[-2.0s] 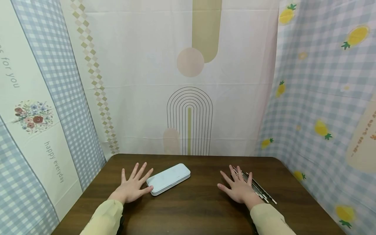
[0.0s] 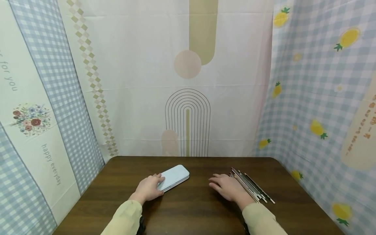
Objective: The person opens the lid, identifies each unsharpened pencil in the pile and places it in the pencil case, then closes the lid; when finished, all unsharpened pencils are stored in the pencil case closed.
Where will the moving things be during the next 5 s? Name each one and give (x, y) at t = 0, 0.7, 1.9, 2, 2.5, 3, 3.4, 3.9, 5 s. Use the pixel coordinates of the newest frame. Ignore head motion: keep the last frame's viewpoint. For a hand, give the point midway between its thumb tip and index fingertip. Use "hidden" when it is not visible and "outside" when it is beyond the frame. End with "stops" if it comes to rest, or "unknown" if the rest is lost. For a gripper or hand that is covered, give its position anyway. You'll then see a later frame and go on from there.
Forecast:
light blue pencil case: (169, 180) (174, 182) (186, 186) stops
left hand: (166, 185) (169, 187) (179, 189) (179, 189) (174, 188) stops
right hand: (210, 182) (208, 185) (197, 189) (198, 190) (198, 190) (198, 190) (198, 190) (192, 193) (189, 193)

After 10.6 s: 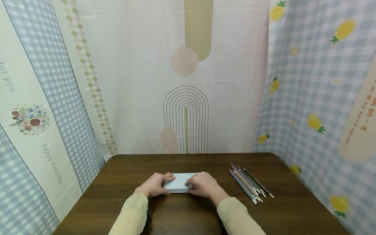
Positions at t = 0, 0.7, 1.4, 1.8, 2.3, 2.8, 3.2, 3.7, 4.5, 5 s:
left hand: (174, 185) (173, 186) (172, 185) (172, 185) (172, 181) (165, 172) (165, 171) (164, 167) (166, 170) (166, 172)
right hand: (190, 188) (196, 184) (202, 179) (202, 179) (205, 178) stops

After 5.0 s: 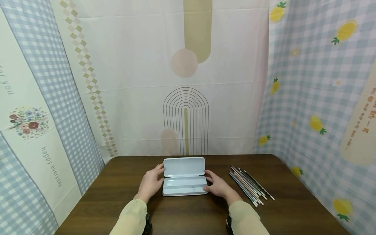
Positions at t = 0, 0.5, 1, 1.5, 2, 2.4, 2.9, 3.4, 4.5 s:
left hand: (166, 173) (167, 175) (167, 177) (169, 179) (169, 181) (169, 182) stops
right hand: (205, 179) (206, 179) (206, 180) (206, 181) (205, 182) (205, 182) (205, 182) (206, 176) (229, 178)

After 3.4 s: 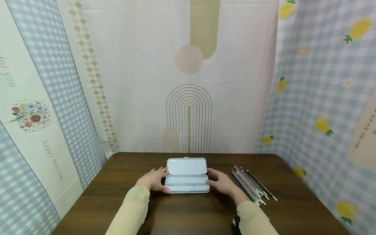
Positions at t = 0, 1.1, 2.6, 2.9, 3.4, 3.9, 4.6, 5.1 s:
dark unsharpened pencil: hidden hidden (244, 189) (242, 190) (240, 191) (240, 191) (237, 192) (236, 192)
right hand: (208, 175) (231, 178) (242, 186) (241, 187) (240, 188) (238, 190) stops

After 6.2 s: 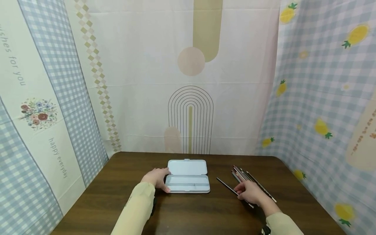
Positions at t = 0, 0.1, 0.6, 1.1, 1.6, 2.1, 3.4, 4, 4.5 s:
dark unsharpened pencil: (235, 193) (235, 192) (234, 193) (233, 191) (232, 188) (231, 183) (201, 177) (192, 178) (188, 179)
right hand: (237, 194) (237, 194) (236, 194) (235, 191) (234, 188) (232, 183) (208, 178) (199, 179) (196, 179)

